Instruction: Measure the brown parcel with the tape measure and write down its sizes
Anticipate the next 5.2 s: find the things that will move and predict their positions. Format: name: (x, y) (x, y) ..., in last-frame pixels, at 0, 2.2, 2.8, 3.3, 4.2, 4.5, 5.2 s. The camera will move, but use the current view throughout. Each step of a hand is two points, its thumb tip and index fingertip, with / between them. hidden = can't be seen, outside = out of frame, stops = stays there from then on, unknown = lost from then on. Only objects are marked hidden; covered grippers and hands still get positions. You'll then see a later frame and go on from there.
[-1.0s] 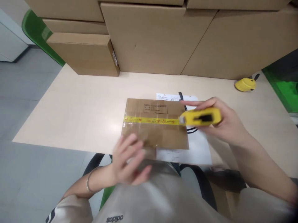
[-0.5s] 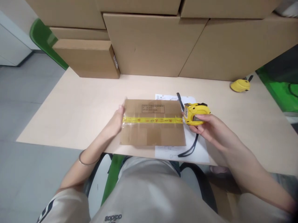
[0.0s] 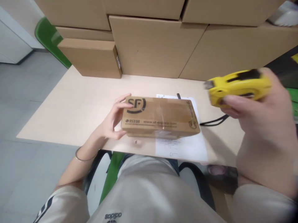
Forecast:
brown parcel with yellow tape: (160, 118) hidden (147, 125) stops
yellow tape measure with black strap: (237, 89) (147, 122) stops
black pen: (179, 96) (179, 96) (180, 100) (184, 81) (183, 88) (181, 90) (181, 90)
right hand: (214, 98)/(219, 87) (142, 123)/(147, 114) (179, 105)/(180, 108) (163, 92)/(162, 91) (164, 90)/(168, 98) (163, 92)/(170, 98) (164, 92)/(170, 98)

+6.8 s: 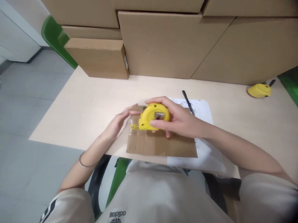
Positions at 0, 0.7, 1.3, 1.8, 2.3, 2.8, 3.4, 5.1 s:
brown parcel with yellow tape: (162, 131) (161, 130) (160, 132) (161, 130) (161, 130) (162, 129) (162, 130) (171, 120)
yellow tape measure with black strap: (155, 117) (214, 120) (141, 122) (187, 153) (186, 146) (186, 140) (210, 118) (166, 106)
left hand: (129, 110)/(139, 113) (134, 118)/(139, 115) (128, 111)/(138, 111) (164, 165)/(164, 152) (168, 170)/(182, 155) (168, 177)/(170, 150) (126, 108)/(140, 107) (140, 134)/(125, 88)
right hand: (147, 125)/(143, 106) (199, 126)/(201, 115) (140, 127)/(136, 117) (190, 152)/(182, 156) unknown

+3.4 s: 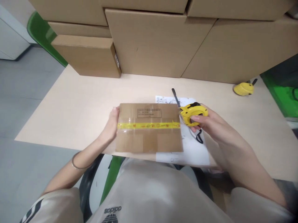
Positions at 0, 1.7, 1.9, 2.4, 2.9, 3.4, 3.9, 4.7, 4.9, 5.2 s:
brown parcel with yellow tape: (149, 127) (158, 117) (155, 119) (154, 124) (153, 124) (152, 123) (150, 124) (150, 127) stops
yellow tape measure with black strap: (194, 115) (150, 102) (132, 106) (151, 121) stops
black pen: (176, 98) (176, 98) (176, 98) (176, 98) (176, 97) (179, 94) (181, 86) (194, 94) stops
white paper sheet with notes: (187, 133) (187, 133) (187, 133) (187, 133) (187, 133) (191, 127) (179, 112) (166, 98) stops
left hand: (114, 106)/(130, 105) (128, 131)/(113, 87) (123, 122)/(120, 97) (130, 100)/(135, 106) (130, 100)/(137, 100) (127, 100)/(131, 105) (127, 101)/(132, 104) (127, 101)/(135, 106) stops
right hand: (188, 115)/(190, 114) (150, 113)/(153, 106) (133, 107)/(126, 102) (146, 120)/(147, 115) (177, 103)/(185, 107) (178, 99)/(178, 108) (173, 87)/(175, 93) (171, 99)/(177, 102) (170, 101)/(177, 102) (170, 101)/(177, 103)

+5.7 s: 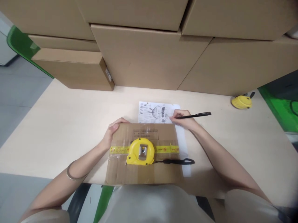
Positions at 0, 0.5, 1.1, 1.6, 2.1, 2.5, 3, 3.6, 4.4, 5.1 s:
yellow tape measure with black strap: (142, 152) (142, 152) (142, 152) (142, 152) (142, 152) (142, 152) (142, 152) (140, 155) (197, 145) (134, 145)
black pen: (192, 116) (194, 115) (195, 113) (195, 115) (196, 113) (196, 112) (173, 109) (161, 125) stops
left hand: (118, 123)/(128, 126) (118, 124)/(127, 126) (119, 124)/(128, 126) (119, 124)/(128, 125) (118, 123)/(127, 125) (118, 124)/(127, 125) (119, 125)/(121, 119) (106, 129)/(126, 132) (119, 142)/(126, 134) (108, 142)/(119, 128)
right hand: (168, 118)/(175, 120) (169, 117)/(177, 119) (170, 116)/(177, 119) (172, 117)/(178, 120) (173, 117)/(179, 119) (173, 116)/(179, 118) (170, 115)/(182, 120) (136, 169)/(137, 143) (198, 152)/(192, 137) (142, 150)/(123, 142)

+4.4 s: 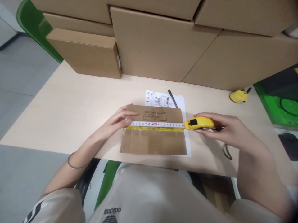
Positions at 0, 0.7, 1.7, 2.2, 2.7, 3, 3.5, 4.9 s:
brown parcel with yellow tape: (154, 129) (156, 132) (154, 130) (156, 131) (154, 129) (157, 131) (164, 131) (166, 130)
yellow tape measure with black strap: (200, 124) (150, 116) (170, 94) (173, 150) (192, 121) (224, 124) (151, 109) (143, 119)
left hand: (131, 120)/(137, 115) (126, 116)/(132, 108) (159, 169)/(172, 155) (166, 182)/(161, 161) (120, 110)/(131, 112) (120, 128)/(126, 104) (132, 149)/(118, 107) (133, 147)/(134, 110)
right hand: (201, 129)/(197, 118) (156, 122)/(140, 114) (172, 98)/(163, 98) (180, 142)/(165, 148) (191, 114)/(188, 117) (226, 115)/(209, 120) (147, 121)/(137, 103) (144, 122)/(130, 113)

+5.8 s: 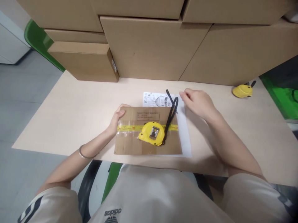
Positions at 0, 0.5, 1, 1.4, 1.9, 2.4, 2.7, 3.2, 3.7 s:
black pen: (171, 100) (181, 90) (195, 105) (196, 105) (200, 104) stops
right hand: (178, 94)/(182, 101) (174, 105)/(177, 107) (172, 111)/(176, 109) (173, 111)/(177, 109) (172, 108)/(180, 108) stops

